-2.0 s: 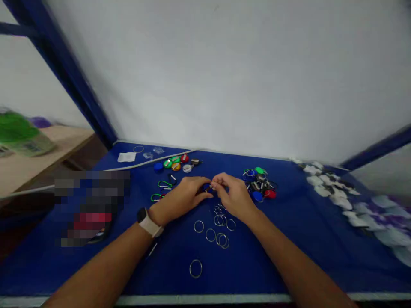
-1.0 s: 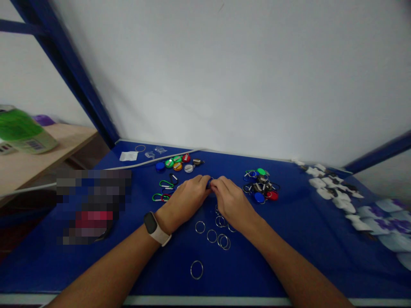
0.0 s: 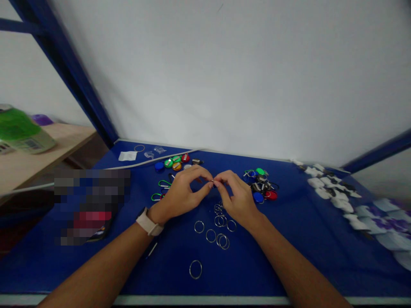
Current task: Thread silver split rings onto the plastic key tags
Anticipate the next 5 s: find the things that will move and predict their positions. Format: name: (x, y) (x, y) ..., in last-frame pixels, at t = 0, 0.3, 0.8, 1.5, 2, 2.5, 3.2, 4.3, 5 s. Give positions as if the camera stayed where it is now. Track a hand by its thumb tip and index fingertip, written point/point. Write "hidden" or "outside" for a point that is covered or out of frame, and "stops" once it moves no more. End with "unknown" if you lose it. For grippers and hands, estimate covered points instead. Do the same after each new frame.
silver split ring: (199, 227) (199, 227) (200, 226) (213, 182) (209, 185) (209, 179) (209, 181) (207, 185) (206, 189)
left hand: (212, 184)/(215, 183) (207, 178)/(209, 178) (202, 171)/(201, 173) (208, 178)/(207, 180) (207, 182)/(209, 184) (205, 176)/(207, 178) (207, 178)/(209, 178) (201, 181)/(206, 182) (202, 183)/(207, 188)
right hand: (218, 183)/(214, 184) (219, 182)/(212, 184) (202, 222)/(203, 222) (217, 179)/(217, 182) (212, 183)/(213, 185) (213, 182)/(208, 185) (214, 185)/(210, 186) (215, 185)/(209, 188) (212, 188)/(208, 194)

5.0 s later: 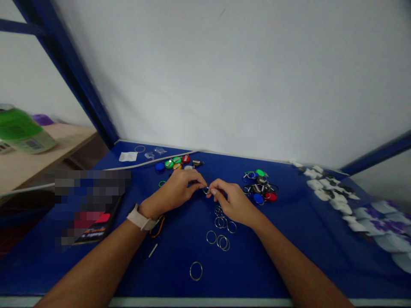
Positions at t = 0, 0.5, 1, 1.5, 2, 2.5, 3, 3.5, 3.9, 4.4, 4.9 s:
silver split ring: (207, 190) (207, 190) (208, 194) (207, 197) (208, 199) (208, 200) (207, 196) stops
left hand: (203, 185)/(207, 189) (202, 184)/(207, 188) (200, 189)/(198, 192) (201, 190)/(203, 186) (198, 193)/(202, 189) (198, 187)/(201, 189) (203, 191)/(210, 191) stops
right hand: (213, 190)/(209, 195) (213, 190)/(209, 196) (213, 192)/(210, 197) (213, 195)/(210, 201) (213, 197)/(210, 204) (213, 197)/(211, 204) (215, 195)/(210, 200) stops

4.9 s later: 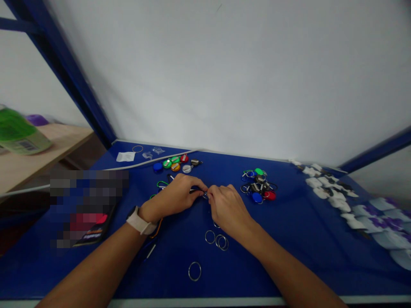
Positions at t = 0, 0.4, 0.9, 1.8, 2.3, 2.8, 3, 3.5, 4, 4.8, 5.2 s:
silver split ring: (205, 195) (207, 190) (209, 184) (210, 183) (210, 186) (212, 180) (210, 183) (214, 181) (209, 186) (220, 175) (211, 183)
left hand: (200, 192)/(210, 193) (204, 189)/(210, 187) (202, 183)/(208, 183) (205, 185)/(210, 184) (204, 186)/(210, 185) (203, 184)/(209, 183) stops
right hand: (211, 195)/(209, 198) (210, 191)/(208, 196) (214, 183)/(212, 183) (215, 182)/(219, 194) (212, 187)/(213, 189) (217, 177)/(221, 187) (213, 183)/(214, 180) (218, 178)/(222, 188) (213, 185)/(217, 192) (225, 173)/(228, 184) (215, 181)/(220, 191)

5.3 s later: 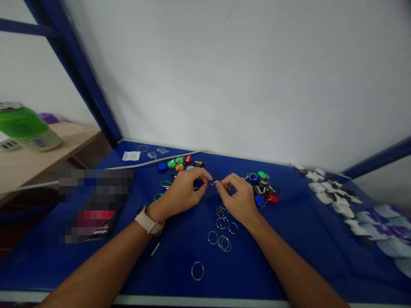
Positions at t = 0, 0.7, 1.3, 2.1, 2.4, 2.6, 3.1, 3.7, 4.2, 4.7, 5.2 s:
round blue key tag: (198, 183) (194, 166) (182, 154) (189, 154) (191, 157) (191, 161) (194, 164) hidden hidden hidden (200, 182)
silver split ring: (213, 183) (202, 173) hidden hidden (198, 170) (195, 175) hidden hidden (190, 179) (186, 199) hidden
blue carabiner: (153, 249) (153, 249) (153, 249) (153, 249) (153, 249) (153, 249) (153, 249) (153, 249) (172, 244) (212, 180) (213, 183)
left hand: (205, 184)/(212, 182) (201, 167)/(201, 160) (189, 158)/(185, 148) (191, 155)/(189, 152) (197, 159)/(195, 156) (200, 162)/(198, 159) (201, 165)/(202, 160) (194, 157)/(193, 153) (195, 161)/(197, 156) (209, 177)/(209, 185) (212, 182)/(207, 192)
right hand: (219, 182)/(224, 192) (211, 185)/(216, 194) (196, 217)/(193, 214) (222, 186)/(220, 189) (217, 203)/(219, 206) (218, 220)/(218, 216) (219, 224)/(219, 218) (175, 250)/(161, 233) (178, 243)/(179, 242) (217, 183)/(216, 182) (211, 188)/(209, 187)

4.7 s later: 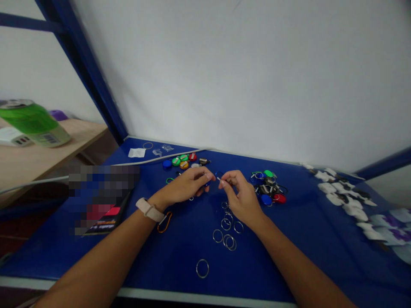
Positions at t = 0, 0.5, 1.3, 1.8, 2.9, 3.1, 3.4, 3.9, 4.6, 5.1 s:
round blue key tag: hidden (206, 180) hidden hidden (213, 183) (212, 181) (214, 180) (217, 179) (213, 175) (209, 177)
silver split ring: (191, 197) hidden hidden hidden (219, 183) (219, 181) (222, 180) (222, 179) (221, 178) (218, 177)
left hand: (215, 175)/(215, 183) (218, 181)/(212, 190) (218, 185)/(212, 194) (222, 186)/(211, 198) (213, 188)/(217, 183) (214, 186)/(216, 180) (218, 184)/(216, 180) (220, 183)/(219, 179) (215, 181)/(214, 175) (210, 182)/(215, 172)
right hand: (223, 181)/(222, 180) (217, 187)/(215, 185) (216, 188)/(218, 192) (218, 190)/(220, 193) (222, 183)/(222, 190) (223, 183)/(221, 189) (224, 181)/(221, 189) (220, 186)/(223, 196) (227, 182)/(234, 190) (224, 177)/(228, 189)

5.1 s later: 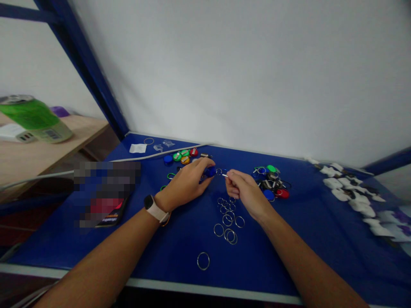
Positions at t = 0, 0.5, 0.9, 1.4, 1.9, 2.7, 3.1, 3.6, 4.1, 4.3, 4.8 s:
left hand: (211, 177)/(216, 167) (215, 177)/(220, 169) (213, 175)/(218, 171) (213, 177)/(217, 171) (210, 180)/(215, 169) (214, 176)/(211, 165) (221, 183)/(216, 172) stops
right hand: (225, 172)/(229, 184) (226, 171)/(224, 182) (225, 174)/(223, 181) (225, 175)/(223, 178) (221, 177)/(224, 187) (217, 183)/(215, 178) (217, 184)/(215, 182) (218, 183)/(216, 184) stops

